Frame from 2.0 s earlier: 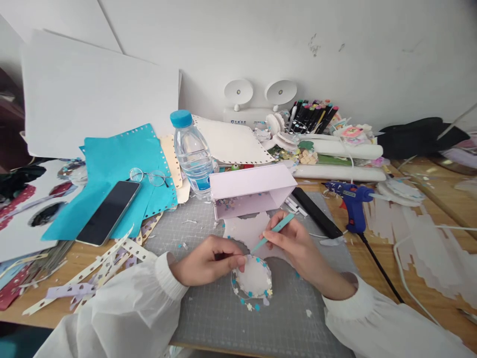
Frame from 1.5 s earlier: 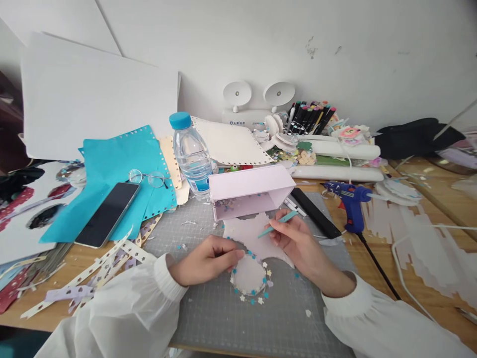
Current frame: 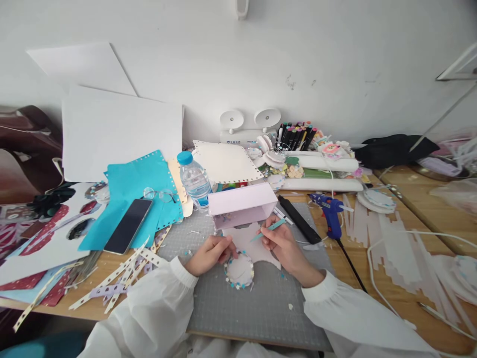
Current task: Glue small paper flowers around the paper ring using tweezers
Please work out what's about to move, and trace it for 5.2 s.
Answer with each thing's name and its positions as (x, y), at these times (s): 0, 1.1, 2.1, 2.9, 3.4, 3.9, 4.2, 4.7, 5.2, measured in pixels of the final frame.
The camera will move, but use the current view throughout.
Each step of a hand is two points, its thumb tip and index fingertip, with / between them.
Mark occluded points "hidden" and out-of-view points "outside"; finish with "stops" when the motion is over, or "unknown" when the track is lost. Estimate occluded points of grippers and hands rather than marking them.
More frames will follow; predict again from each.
teal tweezers: (269, 229) (282, 232) (257, 229) (251, 238) (258, 238) (255, 246) (255, 243) stops
left hand: (234, 235)/(237, 260) (189, 252)/(201, 271) (229, 282)/(227, 296) (233, 284)/(231, 299) (222, 275)/(232, 273) (217, 239)/(223, 236) (228, 239)/(232, 236) (227, 237)/(231, 238) (229, 240)/(233, 240)
right hand: (262, 228)/(269, 227) (276, 225)/(275, 232) (252, 229)/(256, 231) (243, 237)/(246, 241) (251, 235)/(255, 238) (251, 245)/(251, 249) (254, 245)/(252, 247) stops

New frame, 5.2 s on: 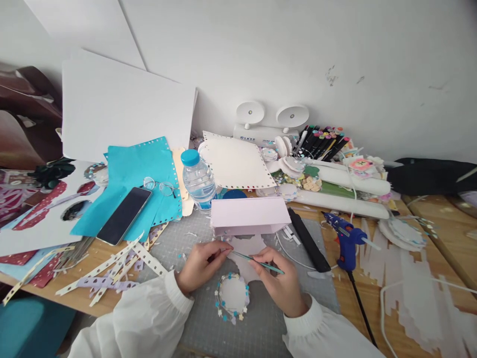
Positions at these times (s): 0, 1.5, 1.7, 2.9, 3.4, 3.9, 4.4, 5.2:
teal tweezers: (259, 263) (270, 255) (272, 255) (226, 323) (190, 288) (209, 289) (209, 297) (216, 299)
blue hot glue gun: (346, 238) (346, 238) (346, 238) (346, 238) (346, 238) (380, 244) (275, 250) (266, 264)
small cream paper flower: hidden (241, 244) (242, 243) (220, 275) (218, 253) (235, 261) (238, 273) (244, 279)
left hand: (228, 251)/(232, 251) (219, 247)/(220, 258) (223, 251)/(225, 253) (225, 295)/(224, 313) (209, 264)/(199, 284) (231, 273)/(219, 290) (234, 288)/(218, 301) (236, 292)/(219, 300)
right hand: (254, 262)/(256, 266) (263, 253)/(267, 254) (265, 254)/(269, 255) (231, 336)/(223, 339) unknown

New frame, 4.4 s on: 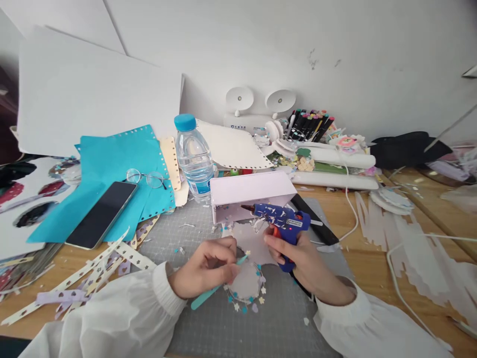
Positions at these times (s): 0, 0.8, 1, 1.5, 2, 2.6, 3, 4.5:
teal tweezers: (217, 285) (225, 288) (225, 288) (229, 287) (232, 283) (230, 284) (230, 284) (214, 282)
blue hot glue gun: (284, 223) (277, 239) (276, 240) (280, 239) (292, 238) (283, 239) (282, 239) (297, 238)
small cream paper flower: (247, 253) (255, 261) (254, 261) (256, 259) (259, 254) (257, 257) (255, 256) (242, 246)
left hand: (246, 268)/(228, 289) (248, 275)/(228, 290) (248, 276)/(229, 291) (250, 276)/(241, 292) (252, 273)/(241, 291) (251, 273)/(240, 290) (251, 271)/(239, 291) (238, 261)/(229, 286)
right hand: (267, 238)/(269, 238) (256, 254)/(256, 257) (256, 256)/(257, 257) (258, 254)/(261, 256) (263, 247)/(266, 251) (259, 251)/(262, 256) (260, 250)/(264, 256) (283, 241)/(290, 231)

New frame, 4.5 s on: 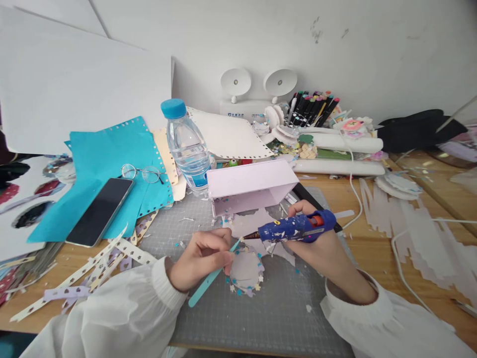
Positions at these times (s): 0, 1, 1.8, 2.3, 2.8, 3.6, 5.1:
teal tweezers: (213, 275) (213, 274) (214, 278) (218, 279) (220, 271) (291, 231) (283, 236)
blue hot glue gun: (298, 229) (357, 208) (356, 200) (355, 194) stops
small cream paper flower: (241, 239) (241, 239) (241, 241) (236, 233) (229, 223) (250, 238) (245, 251)
left hand: (237, 254)/(229, 278) (236, 254)/(229, 278) (236, 257)/(231, 281) (232, 249)/(237, 269) (230, 241)/(207, 260) (237, 244)/(237, 256) (238, 253)/(232, 269)
right hand: (284, 232)/(291, 221) (320, 205)/(334, 202) unknown

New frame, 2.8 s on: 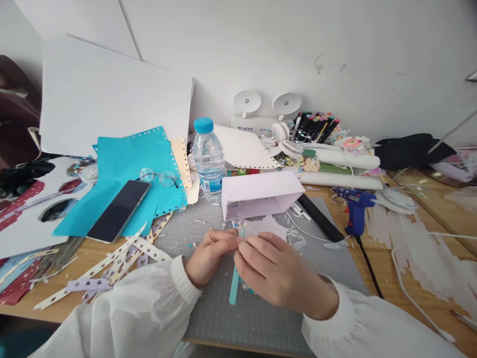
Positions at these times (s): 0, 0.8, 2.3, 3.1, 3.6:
teal tweezers: (237, 266) (301, 233) (293, 238) (290, 238) (289, 237)
small cream paper flower: (244, 224) (263, 238) (259, 250) stops
left hand: (245, 240)/(223, 257) (250, 244)/(249, 256) (251, 253)/(245, 268) stops
right hand: (243, 260)/(235, 261) (288, 234)/(297, 236) (279, 241)/(287, 245) stops

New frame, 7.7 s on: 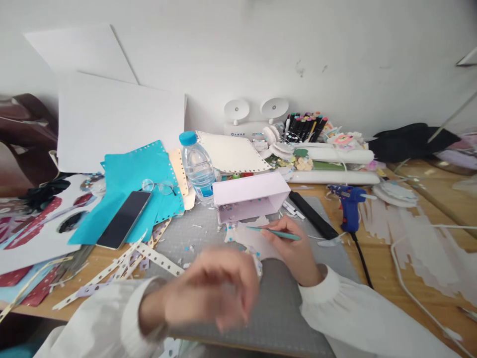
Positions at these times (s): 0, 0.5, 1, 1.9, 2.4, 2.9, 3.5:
teal tweezers: (275, 233) (268, 238) (280, 232) (282, 235) (281, 235) (288, 226) (304, 224)
paper ring decorated with flowers: (253, 263) (253, 263) (253, 263) (253, 263) (253, 263) (249, 269) (252, 275)
small white paper flower: hidden hidden (246, 224) (249, 231) (249, 231) (257, 221) (270, 214)
left hand: (237, 273)/(233, 297) (229, 225)/(221, 246) (235, 226)/(228, 245) (249, 229)/(250, 233) (250, 231)/(252, 236) (251, 240)/(254, 244) (253, 250)/(259, 246)
right hand: (263, 230)/(272, 236) (258, 237)/(263, 242) (271, 232)/(281, 237) (273, 236)/(282, 236) (270, 236)/(279, 237) (281, 223)/(292, 227) (297, 223)/(308, 226)

